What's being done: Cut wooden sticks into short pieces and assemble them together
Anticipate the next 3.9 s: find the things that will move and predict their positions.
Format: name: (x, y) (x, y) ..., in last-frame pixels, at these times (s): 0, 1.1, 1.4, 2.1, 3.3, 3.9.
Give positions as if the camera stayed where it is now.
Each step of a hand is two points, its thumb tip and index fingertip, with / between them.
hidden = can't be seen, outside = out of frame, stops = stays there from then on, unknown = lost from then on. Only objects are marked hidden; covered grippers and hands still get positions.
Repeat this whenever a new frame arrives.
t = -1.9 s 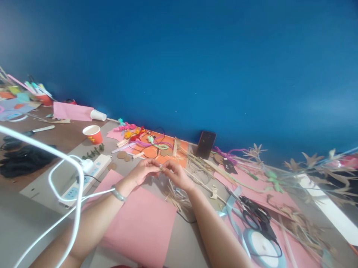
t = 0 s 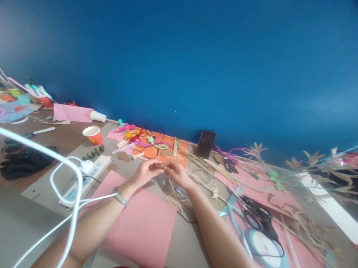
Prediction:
left hand: (163, 170)/(162, 163) (158, 162)/(157, 166) stops
right hand: (163, 166)/(165, 170) (165, 167)/(162, 162) (161, 168)/(161, 165) (165, 164)/(165, 167) stops

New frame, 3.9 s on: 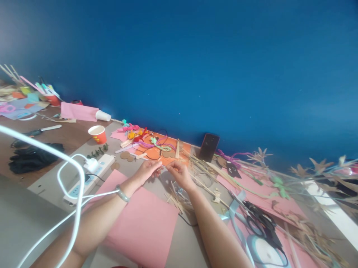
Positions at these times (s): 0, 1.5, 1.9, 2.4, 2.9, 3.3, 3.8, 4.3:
thin tan wooden stick: (164, 166) (164, 166) (161, 164) (159, 166) (156, 166) (162, 164) (166, 168) (167, 168)
left hand: (162, 163)/(162, 170) (166, 167)/(163, 170) (157, 164)/(155, 166) (153, 167)/(153, 168) (151, 168)/(153, 168) (161, 163)/(161, 167) (167, 169)/(165, 171) (167, 166)/(163, 173)
right hand: (167, 166)/(169, 170) (167, 165)/(168, 170) (166, 166)/(167, 172) (163, 171)/(168, 175) (164, 178)/(163, 181) (165, 172)/(166, 175) (167, 169)/(169, 171) (170, 165)/(173, 170)

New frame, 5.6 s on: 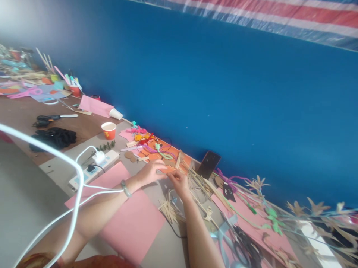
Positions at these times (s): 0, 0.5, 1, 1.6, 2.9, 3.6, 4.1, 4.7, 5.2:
left hand: (167, 174)/(166, 171) (166, 171)/(163, 176) (163, 164)/(158, 172) (167, 173)/(164, 176) (165, 173)/(161, 176) (165, 176)/(163, 177) (166, 176)/(164, 180) (167, 174)/(164, 176) (167, 174)/(165, 177)

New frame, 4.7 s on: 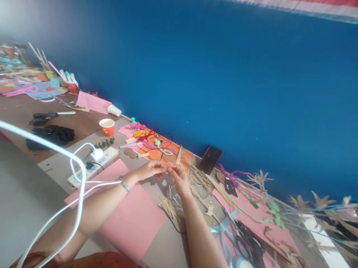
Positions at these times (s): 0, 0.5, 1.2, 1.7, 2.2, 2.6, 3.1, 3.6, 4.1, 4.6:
right hand: (169, 168)/(168, 168) (168, 169)/(168, 172) (169, 168)/(168, 173) (169, 168)/(169, 173) (167, 170)/(169, 175) (169, 170)/(168, 177) (168, 170)/(169, 175) (167, 169)/(168, 172) (168, 169)/(168, 172) (166, 170)/(167, 169)

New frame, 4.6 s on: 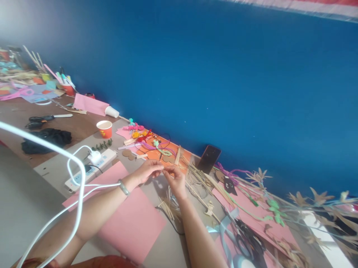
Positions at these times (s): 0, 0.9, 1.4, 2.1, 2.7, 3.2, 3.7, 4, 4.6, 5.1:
left hand: (164, 167)/(162, 169) (164, 167)/(162, 170) (166, 170)/(167, 164) (162, 162)/(159, 167) (161, 162)/(160, 166) (159, 161)/(157, 166) (160, 163)/(157, 168) (160, 164)/(157, 169) (161, 166)/(158, 171) (165, 169)/(162, 175)
right hand: (164, 171)/(165, 170) (168, 169)/(169, 172) (170, 169)/(169, 171) (177, 170)/(177, 174) (182, 172)/(184, 176) (182, 171)/(184, 177) (175, 174)/(177, 179) (174, 174)/(176, 180) (179, 173)/(181, 178) (162, 175)/(163, 169)

